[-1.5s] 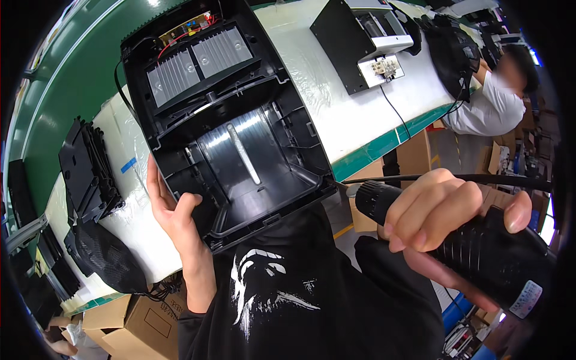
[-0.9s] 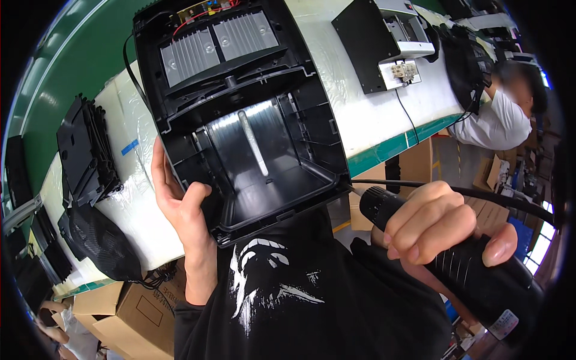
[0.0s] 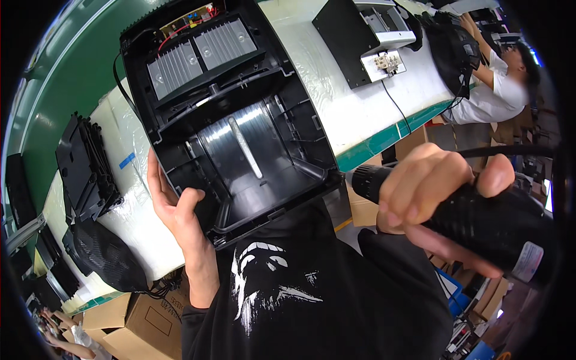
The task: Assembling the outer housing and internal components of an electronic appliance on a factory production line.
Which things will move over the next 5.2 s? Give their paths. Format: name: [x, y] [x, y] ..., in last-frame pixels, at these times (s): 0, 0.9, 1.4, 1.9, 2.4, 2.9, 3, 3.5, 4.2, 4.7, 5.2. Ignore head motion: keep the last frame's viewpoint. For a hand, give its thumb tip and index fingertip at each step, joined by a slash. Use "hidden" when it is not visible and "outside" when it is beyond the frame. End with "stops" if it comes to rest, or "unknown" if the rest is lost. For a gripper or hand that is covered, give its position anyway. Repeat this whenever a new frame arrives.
black appliance housing with heat sinks: [229, 117] [229, 102] [231, 86] [183, 100] [148, 130] [148, 127] [148, 127] [132, 131] [130, 135] [166, 112] [183, 87]
black electric screwdriver: [455, 211] [496, 107] [448, 16] [477, 81] [480, 235] [311, 287] [306, 287] [257, 295] [232, 299] [513, 196] [410, 94]
left hand: [196, 192]/[156, 151] [201, 192]/[154, 153] [207, 160]/[164, 118] [213, 149]/[169, 107] [216, 147]/[175, 109] [214, 152]/[175, 111] [215, 150]/[175, 111] [216, 145]/[171, 113] [219, 144]/[172, 111] [182, 168]/[151, 113] [182, 168]/[152, 116]
right hand: [475, 292]/[487, 192] [535, 165]/[525, 93] outside unknown

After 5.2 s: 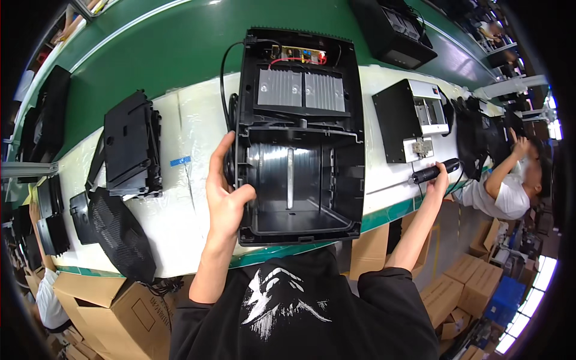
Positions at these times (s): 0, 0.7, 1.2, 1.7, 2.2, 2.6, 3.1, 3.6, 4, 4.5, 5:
black appliance housing with heat sinks: [301, 137] [310, 111] outside outside outside stops
left hand: [249, 191]/[233, 135] [278, 179]/[251, 131] [249, 21]/[282, 16] outside [237, 131]/[254, 112] [232, 132]/[241, 110] [228, 133]/[236, 111] stops
right hand: [438, 160]/[436, 163] [418, 188]/[399, 151] [278, 167]/[274, 147] [278, 184]/[281, 169] [284, 168]/[287, 156] [255, 125]/[254, 120] stops

